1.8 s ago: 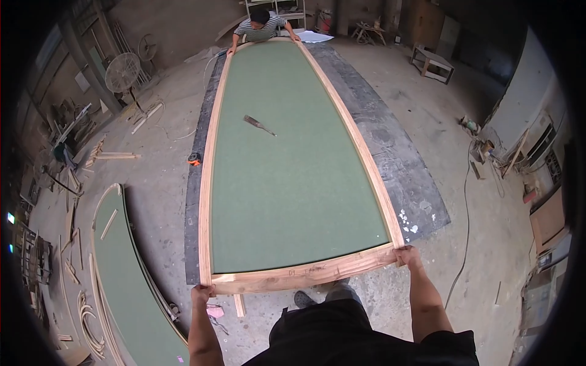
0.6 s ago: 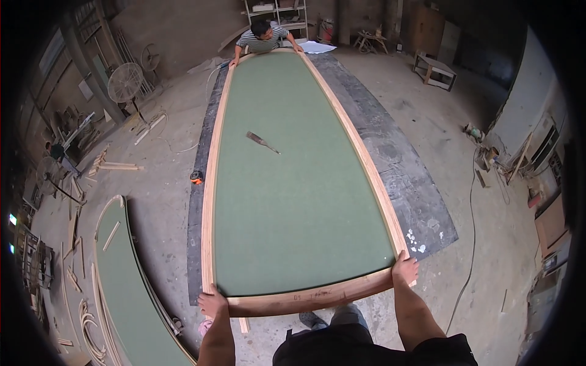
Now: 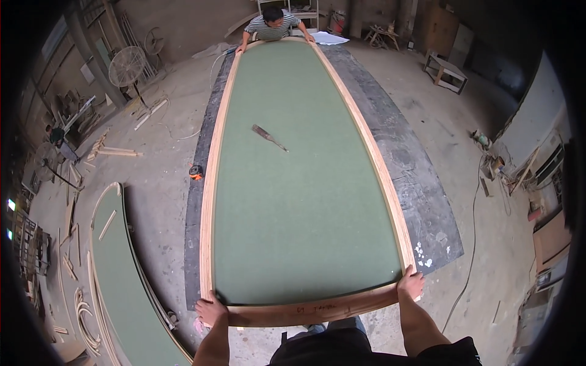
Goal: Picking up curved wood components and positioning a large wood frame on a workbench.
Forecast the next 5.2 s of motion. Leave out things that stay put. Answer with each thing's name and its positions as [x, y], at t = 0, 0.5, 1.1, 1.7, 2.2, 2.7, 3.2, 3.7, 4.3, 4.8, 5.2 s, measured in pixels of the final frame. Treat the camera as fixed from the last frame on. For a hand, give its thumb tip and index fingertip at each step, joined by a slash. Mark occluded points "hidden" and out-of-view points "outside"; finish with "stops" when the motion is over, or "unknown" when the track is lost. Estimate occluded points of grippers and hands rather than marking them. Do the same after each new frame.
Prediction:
large arched wood frame with green panel: [295, 172] [294, 171] [294, 171] [294, 171] [291, 170] [281, 175] [285, 170] [293, 170] stops

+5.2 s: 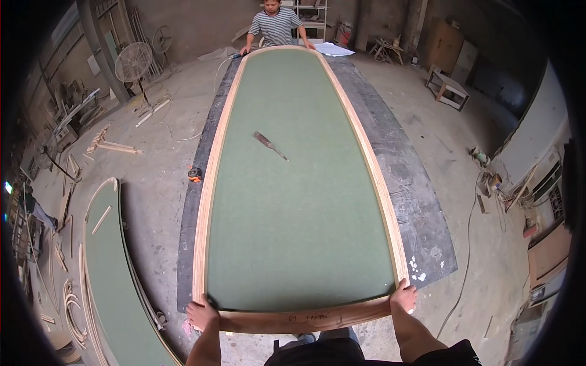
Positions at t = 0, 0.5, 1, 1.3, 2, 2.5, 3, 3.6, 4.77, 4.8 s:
large arched wood frame with green panel: [292, 178] [293, 180] [291, 179] [291, 180] [283, 179] [274, 186] [278, 184] [281, 182] [289, 179] [290, 179]

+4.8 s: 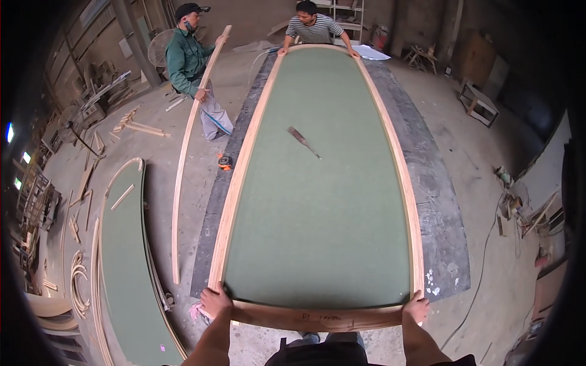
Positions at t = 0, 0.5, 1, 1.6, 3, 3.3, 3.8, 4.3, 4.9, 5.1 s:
right hand: [420, 291]/[422, 301] [420, 291]/[422, 301] [420, 292]/[423, 301] [420, 292]/[422, 302] [414, 292]/[421, 302] [409, 297]/[420, 302] [408, 293]/[419, 297] [409, 291]/[419, 295] [403, 303]/[422, 294] [411, 301]/[426, 297]

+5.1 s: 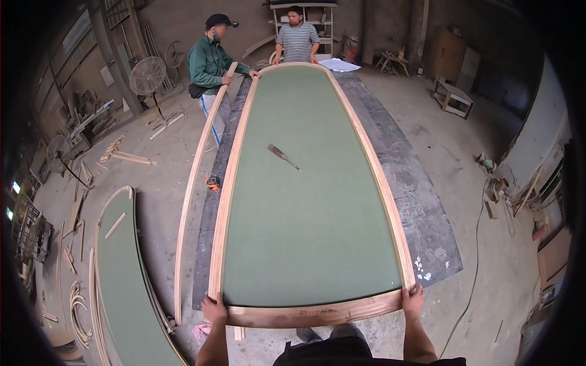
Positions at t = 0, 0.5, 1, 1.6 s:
left hand: [217, 294]/[207, 299] [220, 307]/[214, 312] [221, 306]/[214, 311] [210, 316]/[207, 316]
right hand: [405, 289]/[419, 283] [409, 287]/[411, 292] [405, 289]/[411, 292] [423, 301]/[431, 299]

